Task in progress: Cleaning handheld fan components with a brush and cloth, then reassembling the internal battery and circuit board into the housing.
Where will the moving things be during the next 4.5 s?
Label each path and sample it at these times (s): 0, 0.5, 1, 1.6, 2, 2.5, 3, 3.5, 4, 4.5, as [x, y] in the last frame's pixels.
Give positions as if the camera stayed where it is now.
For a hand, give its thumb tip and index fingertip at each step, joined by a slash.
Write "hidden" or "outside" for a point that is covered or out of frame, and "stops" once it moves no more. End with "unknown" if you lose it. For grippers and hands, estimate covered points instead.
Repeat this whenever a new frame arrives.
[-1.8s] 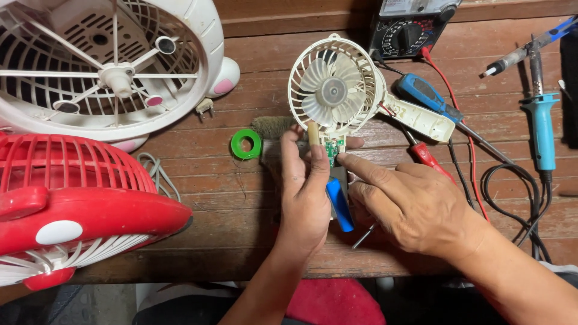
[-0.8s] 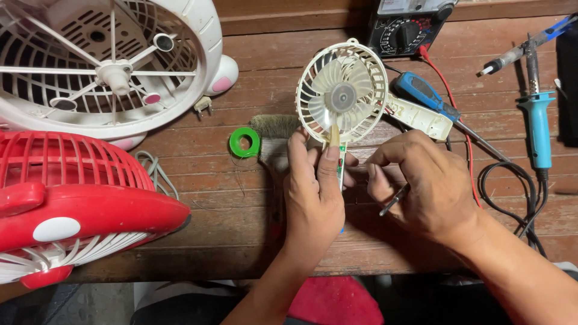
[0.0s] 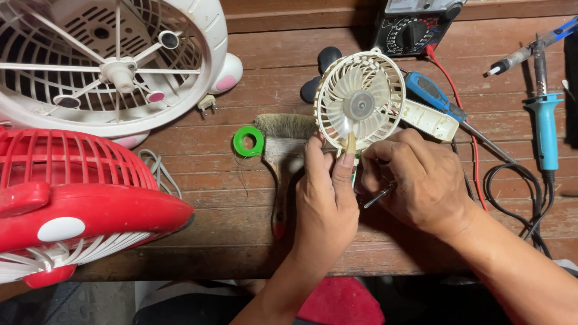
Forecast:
white handheld fan body with blades and blue battery: [357, 125] [357, 127] [353, 128] [346, 126] [340, 126] stops
small metal precision screwdriver: [380, 195] [371, 203] [371, 203] [396, 172] [387, 151] [377, 156] stops
left hand: [345, 157]/[334, 137] [346, 159]/[332, 138] [345, 158]/[330, 138] [342, 150]/[339, 143] [336, 150]/[334, 142] stops
right hand: [376, 159]/[376, 153] [367, 165]/[362, 153] [371, 167]/[357, 150] [373, 155]/[389, 130] [404, 158]/[388, 139] [387, 162]/[390, 161] [384, 160]/[398, 167] [384, 161]/[387, 160] [384, 161]/[387, 163] [382, 161]/[389, 165]

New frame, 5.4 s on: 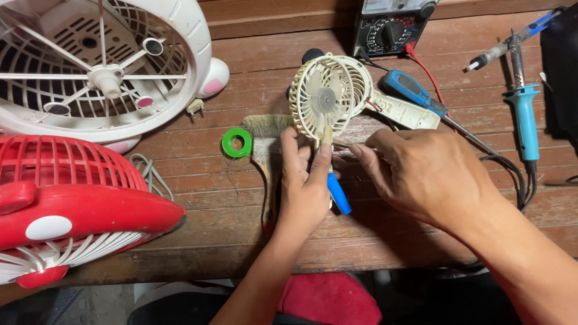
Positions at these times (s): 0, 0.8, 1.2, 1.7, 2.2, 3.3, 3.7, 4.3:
white handheld fan body with blades and blue battery: [324, 120] [325, 124] [327, 125] [329, 125] [325, 123] [290, 127] [267, 129] [212, 122]
small metal precision screwdriver: [356, 149] [363, 155] [360, 152] [354, 155] [359, 150] [366, 147] [374, 139] [377, 147]
left hand: [325, 146]/[307, 126] [343, 146]/[336, 128] [333, 147]/[337, 132] [329, 146]/[333, 129] [323, 143]/[332, 134] [317, 137]/[319, 111] [297, 132]/[295, 113] [244, 122]/[240, 103]
right hand: [362, 153]/[387, 158] [367, 162]/[380, 159] [365, 154]/[384, 166] [357, 163]/[372, 149] [369, 150]/[398, 162] [357, 166]/[364, 148] [354, 165]/[364, 132] [376, 167]/[373, 150]

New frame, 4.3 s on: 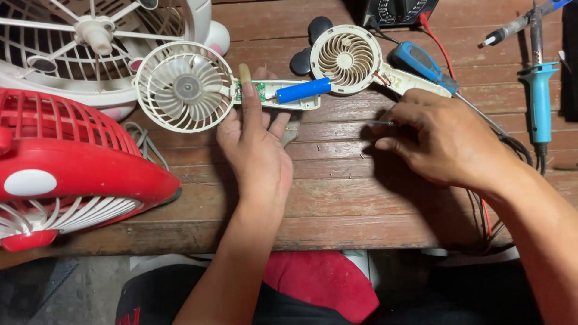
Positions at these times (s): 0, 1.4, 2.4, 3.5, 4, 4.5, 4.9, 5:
white handheld fan body with blades and blue battery: [212, 89] [233, 91] [259, 119] [426, 197] [382, 172] [348, 158] [341, 142] [345, 139]
small metal precision screwdriver: [384, 124] [328, 165] [377, 105] [409, 90] [401, 75] [393, 125] [392, 113] [394, 107]
left hand: [246, 89]/[242, 71] [269, 85]/[258, 74] [291, 107]/[284, 90] [375, 157]/[372, 124] [328, 115]/[324, 101] [288, 89]/[288, 78] [325, 100]/[333, 87] [335, 105]/[337, 89]
right hand: [382, 145]/[380, 127] [333, 178]/[336, 165] [360, 110]/[354, 113] [391, 102]/[394, 106] [383, 86]/[380, 86] [383, 135]/[382, 136] [379, 126]/[378, 123] [382, 123]/[380, 119]

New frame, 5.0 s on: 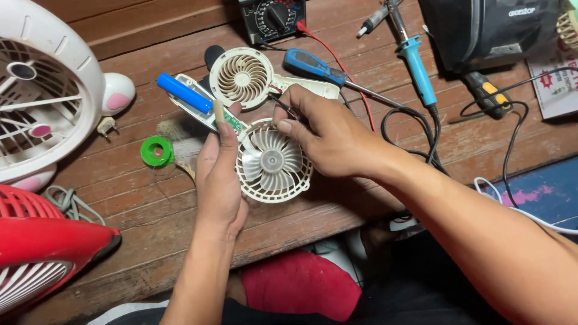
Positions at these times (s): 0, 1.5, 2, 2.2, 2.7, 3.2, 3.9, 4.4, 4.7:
white handheld fan body with blades and blue battery: [255, 147] [269, 152] [271, 167] [270, 169] [272, 167] [276, 170] [275, 170] [282, 159] [285, 162]
small metal precision screwdriver: [286, 108] [314, 101] [301, 124] [300, 127] [296, 128] [291, 133] [290, 138] [301, 121] [303, 125]
left hand: [226, 121]/[239, 105] [265, 136]/[260, 109] [263, 139]/[275, 143] [267, 139]/[274, 145] [261, 140]/[270, 153] [269, 142]/[275, 152] [267, 141]/[276, 155] [270, 143]/[248, 114] [269, 147]/[244, 118]
right hand: [280, 124]/[281, 121] [292, 113]/[289, 116] [274, 140]/[278, 139] [276, 142]/[282, 139] [277, 142]/[281, 141] [279, 146]/[282, 139] [280, 147]/[284, 141] [296, 127]/[294, 125] [297, 131]/[293, 127]

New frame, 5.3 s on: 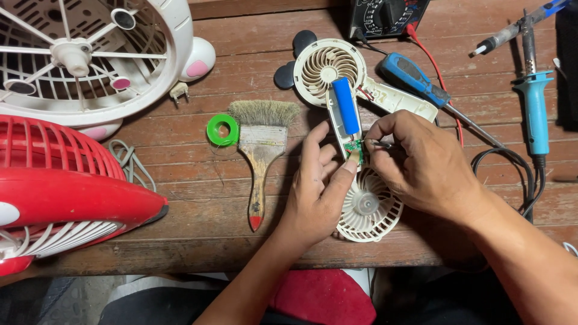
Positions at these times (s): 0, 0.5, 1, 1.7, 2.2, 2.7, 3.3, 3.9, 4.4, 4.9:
small metal precision screwdriver: [387, 145] [385, 151] [380, 153] [372, 162] [385, 149] [387, 131] [422, 123] [413, 119] [398, 129] [398, 129]
left hand: [353, 163]/[334, 123] [344, 162]/[330, 124] [355, 166]/[333, 125] [354, 171]/[333, 125] [348, 160]/[329, 125] stops
right hand: [380, 150]/[377, 140] [380, 152]/[376, 144] [378, 153]/[375, 142] [370, 156]/[372, 142] [378, 149]/[374, 125] [398, 142]/[381, 117] [408, 120]/[411, 114] [414, 115]/[431, 108] [396, 127]/[416, 119] [397, 128]/[416, 118]

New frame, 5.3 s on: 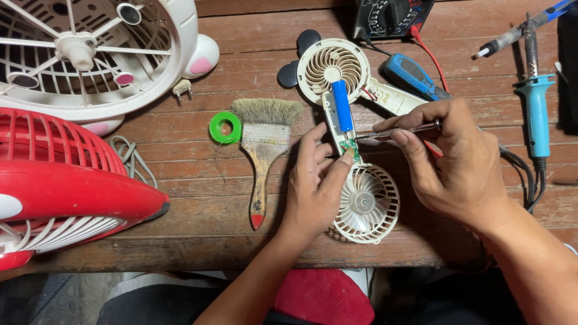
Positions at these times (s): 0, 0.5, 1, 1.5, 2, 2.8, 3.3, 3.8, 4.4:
white handheld fan body with blades and blue battery: [359, 181] [358, 182] [348, 174] [348, 174] [350, 174] [347, 174] [341, 175] [339, 176] [335, 174]
small metal precision screwdriver: [399, 132] [405, 139] [411, 131] [408, 133] [407, 135] [402, 138] [379, 155] [379, 157] [385, 161]
left hand: [349, 156]/[329, 125] [351, 157]/[331, 120] [350, 151]/[325, 103] [350, 152]/[328, 103] [350, 153]/[328, 102] [346, 151]/[323, 101] [321, 134]/[321, 107] [322, 135]/[319, 105] [321, 133]/[324, 94]
right hand: [397, 131]/[415, 121] [402, 140]/[418, 135] [416, 135]/[433, 122] [413, 137]/[425, 131] [410, 135]/[422, 142] [403, 138]/[413, 148] [389, 160]/[388, 151] [393, 160]/[391, 154] [397, 163]/[410, 166]

